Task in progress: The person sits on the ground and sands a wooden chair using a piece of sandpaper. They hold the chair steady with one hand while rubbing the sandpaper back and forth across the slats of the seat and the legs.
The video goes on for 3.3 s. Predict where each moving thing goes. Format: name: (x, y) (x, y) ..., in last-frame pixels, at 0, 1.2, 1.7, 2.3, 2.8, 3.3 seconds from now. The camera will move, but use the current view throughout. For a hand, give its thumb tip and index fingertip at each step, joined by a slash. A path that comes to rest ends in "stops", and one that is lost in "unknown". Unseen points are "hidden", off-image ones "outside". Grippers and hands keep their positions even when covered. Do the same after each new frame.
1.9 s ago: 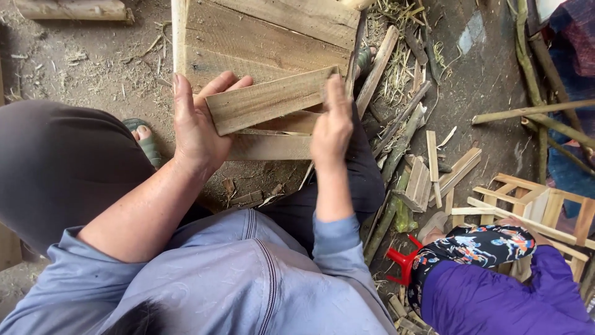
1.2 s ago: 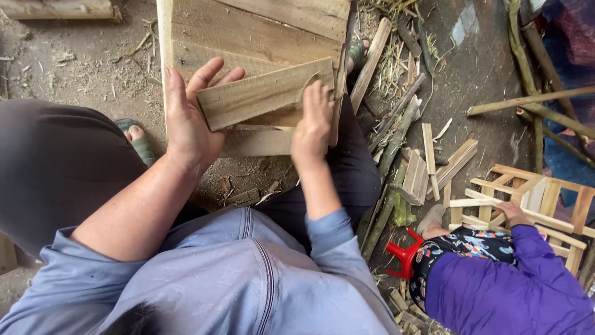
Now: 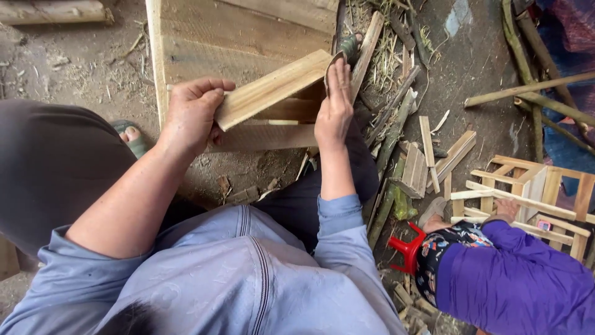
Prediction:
short wooden plank: (274, 87) (267, 86) (269, 76) (302, 67) (312, 85) (354, 74)
piece of sandpaper: (333, 67) (333, 74) (207, 77) (362, 71) (351, 70) (396, 60)
left hand: (217, 92)/(230, 85) (222, 80)/(223, 78) (153, 64)/(217, 68) (207, 79)/(213, 52) (193, 73)/(180, 44) (204, 54)/(193, 19)
right hand: (334, 90)/(332, 61) (327, 95)/(337, 66) (231, 94)/(222, 77) (357, 82)/(370, 84) (342, 77)/(350, 81) (393, 71)/(399, 67)

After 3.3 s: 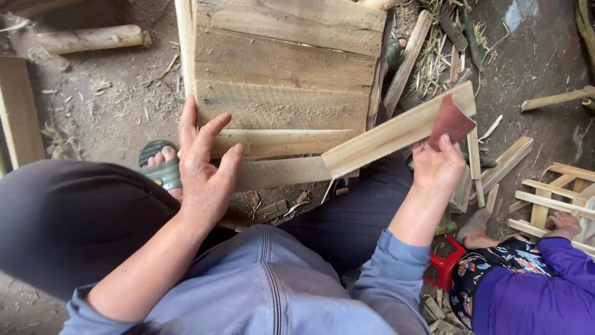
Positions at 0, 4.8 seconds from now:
short wooden plank: (398, 132) (332, 122)
left hand: (241, 148)/(231, 116) (280, 141)/(304, 121)
right hand: (445, 134)/(453, 130) (539, 157)/(546, 159)

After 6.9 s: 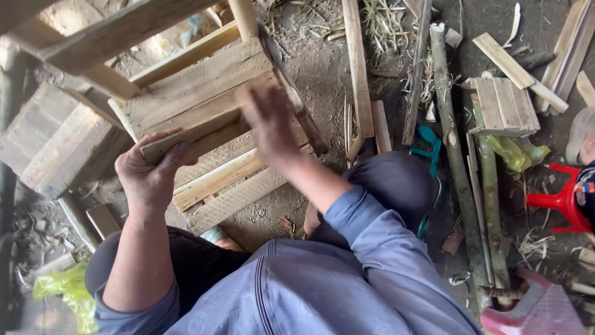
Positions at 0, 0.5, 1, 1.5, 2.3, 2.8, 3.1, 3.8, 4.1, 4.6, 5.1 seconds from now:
short wooden plank: (205, 132) (209, 133) (208, 134) (211, 139) (254, 126) (224, 143) (252, 128) (210, 141) (207, 141) (210, 141) (206, 138)
piece of sandpaper: (266, 100) (258, 103) (250, 107) (215, 139) (220, 152) (287, 104) (211, 148) (251, 113) (249, 123) (250, 106) (213, 119)
left hand: (190, 150)/(181, 134) (198, 151)/(186, 137) (192, 153)/(182, 142) (200, 156)/(192, 150) (206, 161)/(204, 159) (203, 165)/(195, 158) (200, 165)/(195, 158) (169, 157)/(176, 137) (143, 156)/(163, 139) (153, 158)/(168, 143) (199, 167)/(187, 142)
right hand: (252, 116)/(227, 92) (249, 128)/(223, 97) (267, 110)/(244, 82) (236, 143)/(215, 127) (243, 144)/(221, 138) (301, 110)/(285, 96) (227, 147)/(212, 137) (262, 125)/(240, 102) (262, 130)/(246, 109) (257, 117)/(244, 96) (230, 134)/(209, 121)

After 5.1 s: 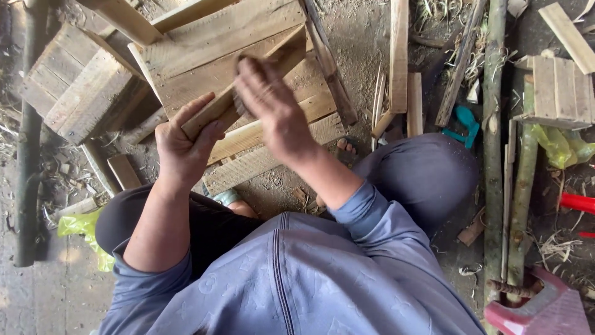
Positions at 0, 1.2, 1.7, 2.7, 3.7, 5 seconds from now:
short wooden plank: (232, 96) (238, 87) (242, 73) (241, 96) (225, 99) (244, 82)
piece of sandpaper: (242, 76) (310, 43) (218, 110) (298, 53) (240, 91) (259, 71)
left hand: (222, 126)/(212, 98) (214, 138)/(183, 89) (221, 138)/(193, 103) (192, 113)/(185, 101) (156, 103)/(181, 94) (183, 110)/(192, 96)
right hand: (258, 96)/(238, 78) (323, 69)/(314, 42) (238, 114)/(219, 95) (306, 75)/(300, 49) (267, 100)/(247, 78) (274, 84)/(261, 72)

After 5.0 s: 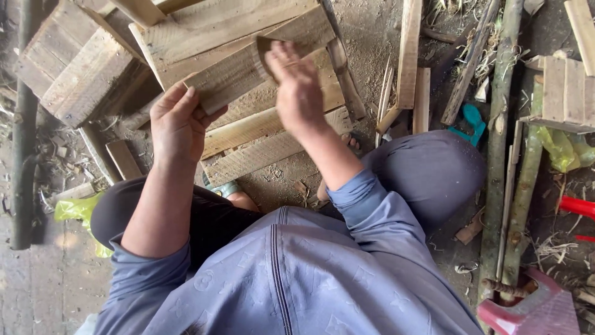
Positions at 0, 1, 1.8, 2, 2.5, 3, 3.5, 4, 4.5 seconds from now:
short wooden plank: (251, 64) (246, 61) (238, 65) (235, 64) (229, 79) (234, 81) (243, 73) (261, 70) (240, 84)
piece of sandpaper: (266, 54) (266, 115) (266, 115) (253, 110) (284, 92) (272, 56) (241, 92) hidden hidden
left hand: (187, 92)/(197, 77) (183, 96)/(180, 77) (178, 94)/(177, 79) (172, 90)/(170, 77) (162, 95)/(164, 86) (173, 98)/(183, 90) (161, 92)/(179, 79) (168, 93)/(187, 84) (169, 91)/(192, 82)
right hand: (281, 68)/(269, 54) (289, 59)/(280, 48) (310, 44)/(311, 60) (237, 119)/(254, 81) (293, 76)/(291, 67) (275, 81)/(278, 52) (225, 114)/(199, 101) (236, 96)/(220, 79) (260, 65)/(250, 44)

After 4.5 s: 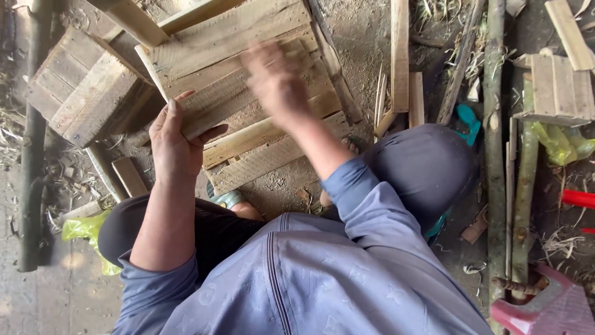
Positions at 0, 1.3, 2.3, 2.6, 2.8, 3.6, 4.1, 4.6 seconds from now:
short wooden plank: (234, 91) (242, 90) (240, 94) (224, 88) (214, 88) (210, 91) (220, 104) (225, 123)
piece of sandpaper: hidden (297, 33) (310, 31) (314, 31) (252, 58) (251, 47) hidden hidden
left hand: (167, 101)/(188, 91) (208, 123)/(204, 100) (211, 126)/(211, 107) (195, 118)/(187, 108) (186, 119)/(175, 89) (192, 133)/(184, 90) (206, 141)/(199, 120) (202, 128)/(185, 115)
right hand: (254, 73)/(243, 53) (300, 49)/(294, 24) (265, 67)/(251, 67) (316, 45)/(311, 26) (260, 75)/(252, 50) (259, 60)/(240, 42) (311, 60)/(292, 39) (327, 77)/(304, 57)

